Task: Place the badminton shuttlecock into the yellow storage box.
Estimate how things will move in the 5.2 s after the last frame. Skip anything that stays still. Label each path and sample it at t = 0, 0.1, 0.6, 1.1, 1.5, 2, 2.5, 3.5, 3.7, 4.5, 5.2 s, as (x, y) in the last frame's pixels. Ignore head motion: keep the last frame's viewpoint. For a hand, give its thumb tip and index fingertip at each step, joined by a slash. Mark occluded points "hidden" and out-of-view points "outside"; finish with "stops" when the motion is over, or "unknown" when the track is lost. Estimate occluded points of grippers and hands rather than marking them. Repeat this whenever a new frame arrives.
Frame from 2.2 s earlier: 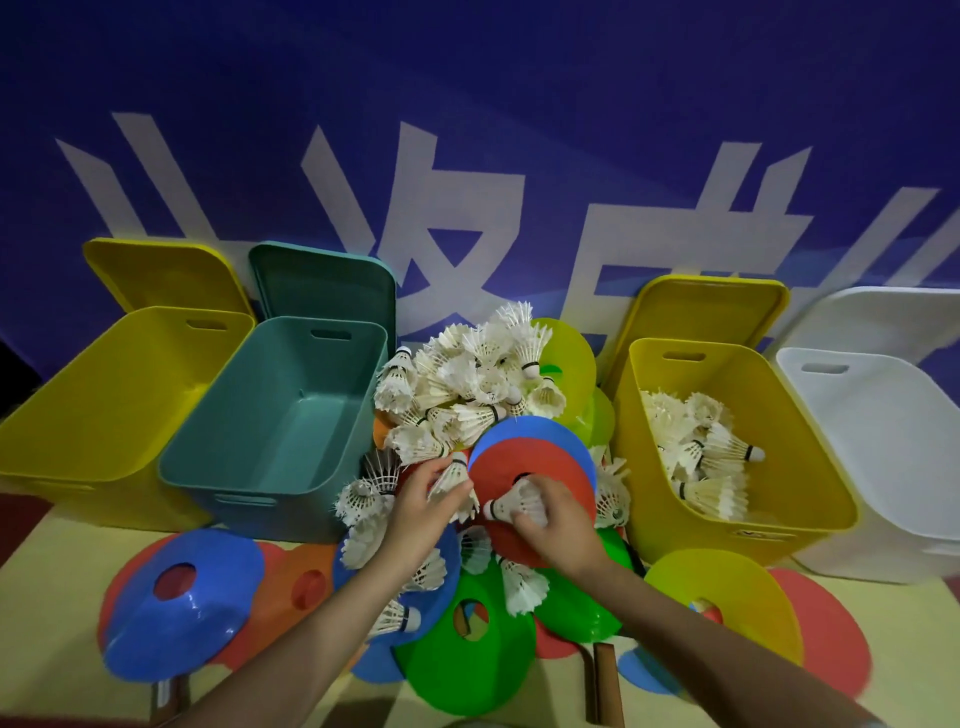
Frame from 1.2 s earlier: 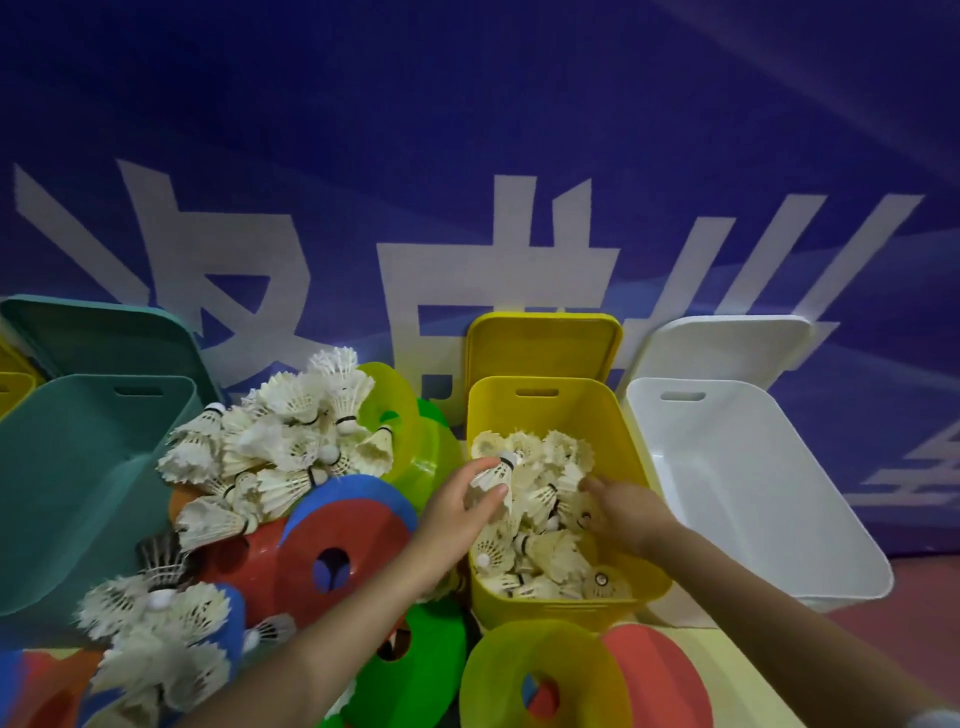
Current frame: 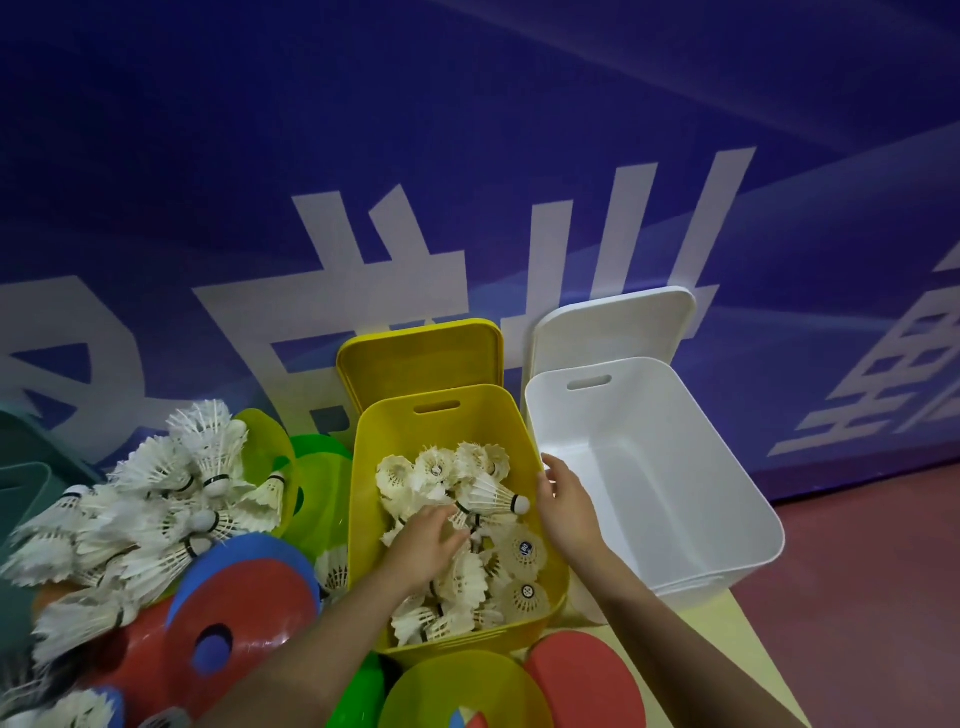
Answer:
white feather shuttlecock: outside outside outside outside outside outside outside (192, 654) (268, 609) (399, 527) (413, 557)
white feather shuttlecock: outside outside outside outside outside outside outside (329, 577) (458, 535) hidden hidden
left hand: (468, 526)/(457, 502) (464, 519)/(456, 494) (354, 498)/(356, 466) (83, 655)/(102, 627) outside outside outside (191, 649)/(187, 640) (268, 599)/(268, 592) (404, 529)/(402, 499) (427, 561)/(415, 553)
right hand: (541, 468)/(538, 453) (540, 468)/(539, 452) (470, 492)/(472, 466) (203, 630)/(208, 613) outside outside outside/(102, 718) (321, 601)/(362, 548) (446, 545)/(482, 502) (491, 503)/(499, 465) (541, 477)/(539, 449)

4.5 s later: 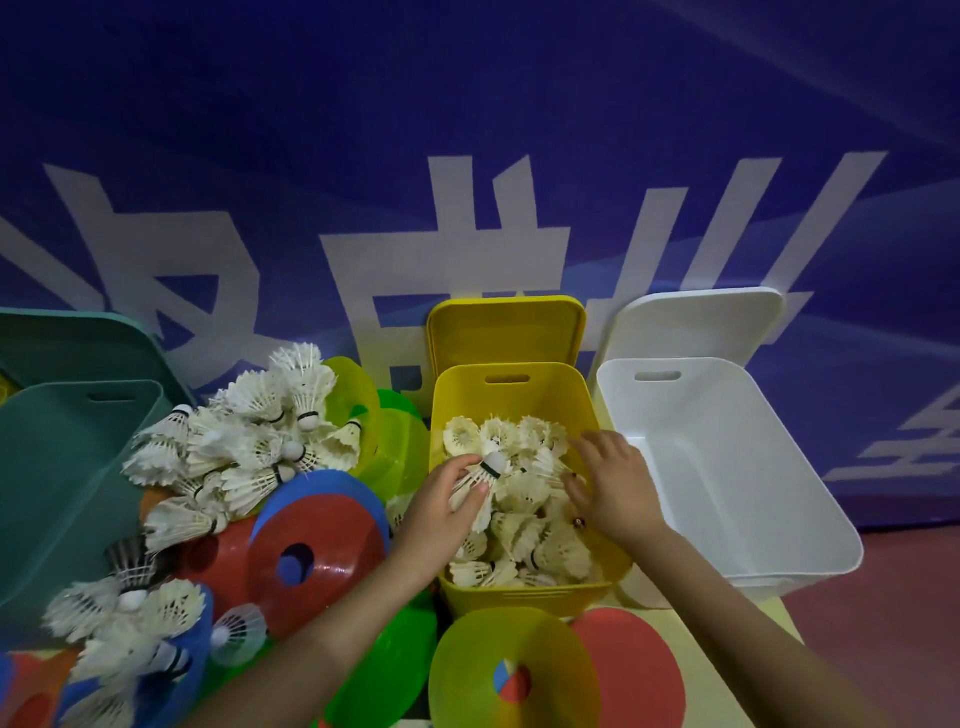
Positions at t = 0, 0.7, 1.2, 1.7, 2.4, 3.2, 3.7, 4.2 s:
white feather shuttlecock: (480, 479) (473, 516) hidden hidden hidden hidden hidden hidden
white feather shuttlecock: (105, 706) (105, 706) (105, 706) (109, 705) (114, 705) (139, 695) (165, 674) (385, 544)
white plastic shuttlecock: (237, 635) (237, 635) (237, 635) (237, 635) (232, 652) (233, 646) (290, 601) (502, 497)
left hand: (486, 481)/(485, 454) (488, 520)/(476, 512) (451, 456)/(457, 433) (202, 588)/(216, 554) (95, 724)/(97, 668) (155, 706)/(112, 673) (160, 670)/(149, 659) (379, 543)/(371, 526)
right hand: (563, 472)/(571, 439) (612, 455)/(610, 430) (564, 451)/(563, 425) (304, 561)/(302, 539) (209, 674)/(216, 592) (224, 659)/(240, 613) (291, 609)/(296, 566) (505, 504)/(514, 477)

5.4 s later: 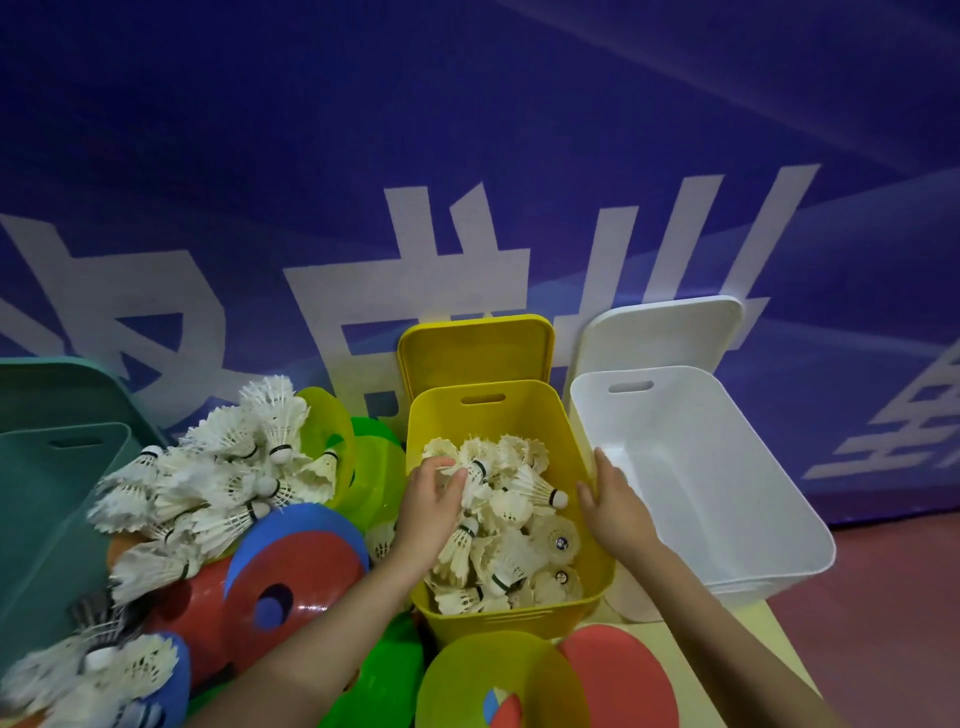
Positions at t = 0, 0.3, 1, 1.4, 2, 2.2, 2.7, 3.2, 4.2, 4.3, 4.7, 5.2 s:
white feather shuttlecock: (144, 663) (144, 663) (144, 663) (144, 663) (146, 660) (165, 659) (169, 668) (199, 600) (406, 489) (421, 471) (465, 435) (461, 447)
white feather shuttlecock: outside outside outside outside (269, 723) (273, 720) (269, 718) (308, 594) (504, 458) (514, 448) hidden hidden
left hand: (463, 468)/(456, 459) (473, 469)/(459, 460) (487, 479)/(473, 445) (316, 538)/(322, 509) (151, 664)/(137, 612) (168, 667)/(163, 605) (154, 694)/(172, 616) (200, 614)/(191, 569) (430, 486)/(405, 452) (441, 465)/(415, 436) (469, 428)/(437, 408) (474, 438)/(451, 408)
right hand: (579, 483)/(594, 454) (587, 469)/(580, 467) (588, 473)/(594, 451) (418, 507)/(409, 484) outside/(255, 686) outside/(265, 694) outside/(256, 691) (294, 613)/(287, 585) (492, 467)/(505, 420) (500, 447)/(517, 405) (570, 449)/(580, 427) (581, 440)/(583, 428)

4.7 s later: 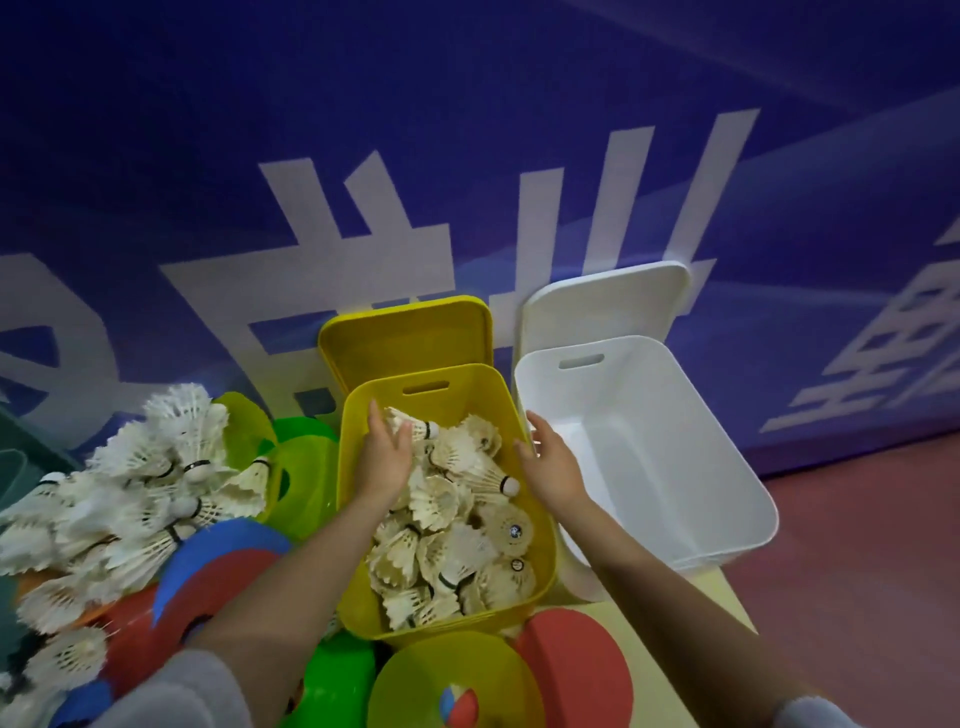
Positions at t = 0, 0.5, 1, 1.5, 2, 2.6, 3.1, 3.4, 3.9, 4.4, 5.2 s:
white feather shuttlecock: outside outside outside outside outside (49, 664) (69, 648) (119, 625) (308, 511) (392, 482) (415, 471)
white feather shuttlecock: (66, 659) (66, 659) (66, 659) (66, 659) (67, 642) (92, 632) (182, 599) (213, 569) (477, 458) (449, 414) (456, 417)
left hand: (408, 422)/(374, 403) (411, 435)/(385, 403) (221, 567)/(226, 536) outside outside (26, 681)/(29, 648) (22, 659)/(16, 637) (25, 625)/(68, 603) (307, 502)/(292, 490) (403, 493)/(385, 462) (418, 461)/(415, 452)
right hand: (514, 437)/(526, 411) (525, 426)/(529, 412) (363, 495)/(352, 465) (73, 669)/(81, 611) (44, 698)/(29, 616) (52, 655)/(69, 605) (150, 610)/(182, 545) (184, 585)/(216, 525) (464, 457)/(487, 437) (444, 413)/(469, 384) (519, 426)/(532, 407)

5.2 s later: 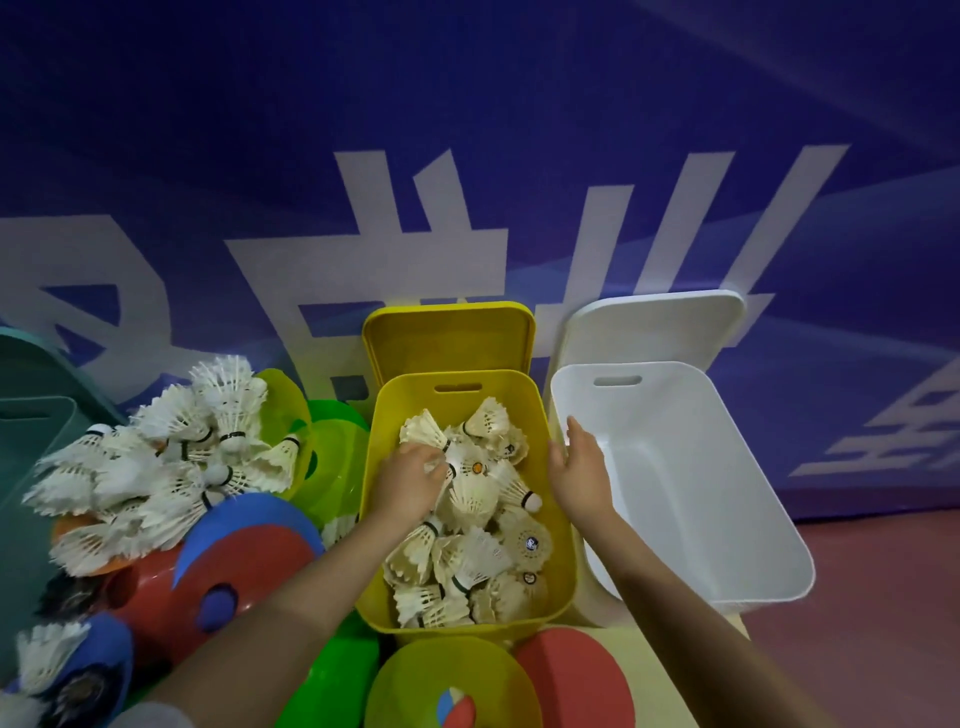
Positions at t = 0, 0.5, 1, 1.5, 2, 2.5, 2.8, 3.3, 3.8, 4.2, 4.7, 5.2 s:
white feather shuttlecock: outside outside outside outside (25, 724) (7, 643) (116, 609) (349, 553) (421, 561) (408, 564) (408, 564) hidden
black shuttlecock: (82, 695) (82, 695) (82, 695) (72, 709) (100, 667) (133, 617) (220, 585) (486, 538) (524, 507) (517, 511) (518, 528) (519, 545)
left hand: (445, 461)/(442, 452) (305, 516)/(315, 493) (16, 671)/(33, 641) outside outside outside (66, 644)/(56, 611) (320, 571)/(320, 536) (420, 584)/(436, 539) (378, 530)/(376, 489) (355, 533)/(351, 498) (130, 643)/(144, 611)
right hand: (550, 439)/(564, 422) (480, 468)/(488, 434) (157, 650)/(175, 611) outside/(61, 652) (64, 701)/(108, 628) (94, 643)/(123, 603) (192, 613)/(209, 582) (472, 550)/(490, 523) (513, 509)/(526, 464) (503, 520)/(516, 478) (470, 491)/(482, 445) (246, 608)/(233, 591)

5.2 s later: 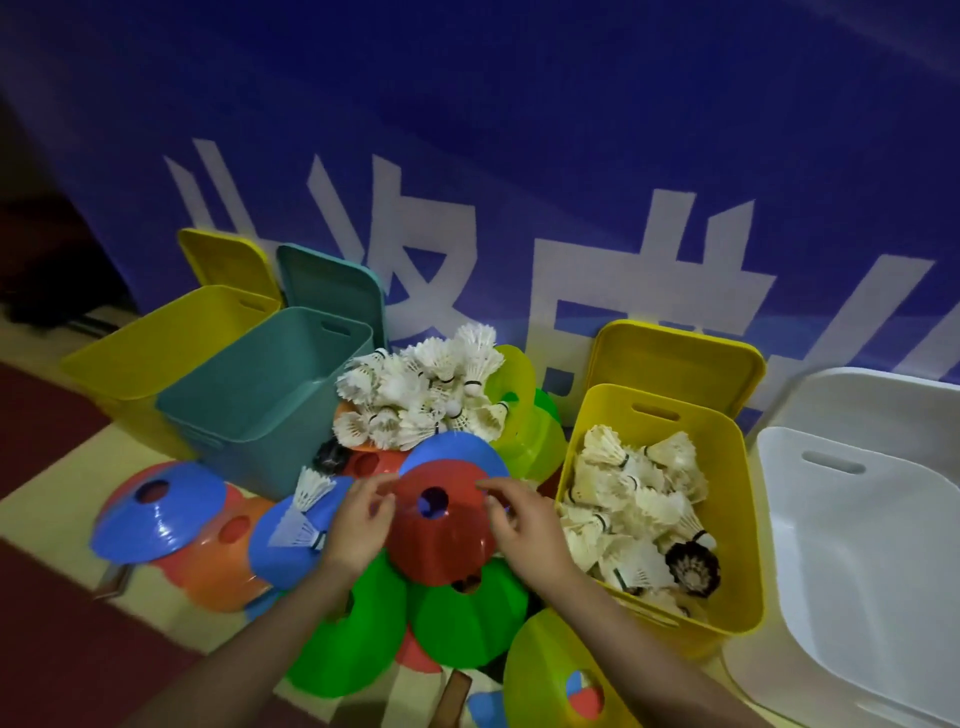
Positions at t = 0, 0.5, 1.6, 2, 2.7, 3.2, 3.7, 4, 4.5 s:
white feather shuttlecock: (310, 489) (310, 489) (323, 494) (350, 489) (619, 486) (628, 520) (618, 517) (618, 517) hidden
white plastic shuttlecock: (297, 530) (297, 530) (392, 490) (484, 474) (700, 500) (687, 481) (676, 484) hidden hidden
left hand: (389, 496)/(401, 478) (263, 531)/(265, 524) (317, 506)/(330, 472) (355, 501)/(364, 466) (628, 490)/(619, 453) (618, 502)/(635, 474) (618, 486)/(628, 474) (545, 417)/(556, 399) (444, 426)/(451, 387)
right hand: (486, 498)/(474, 485) (329, 524)/(330, 501) (386, 496)/(392, 489) (477, 477)/(496, 465) (698, 512)/(720, 491) (687, 493)/(704, 476) (676, 489)/(704, 467) (654, 451)/(668, 424) (487, 375)/(510, 363)

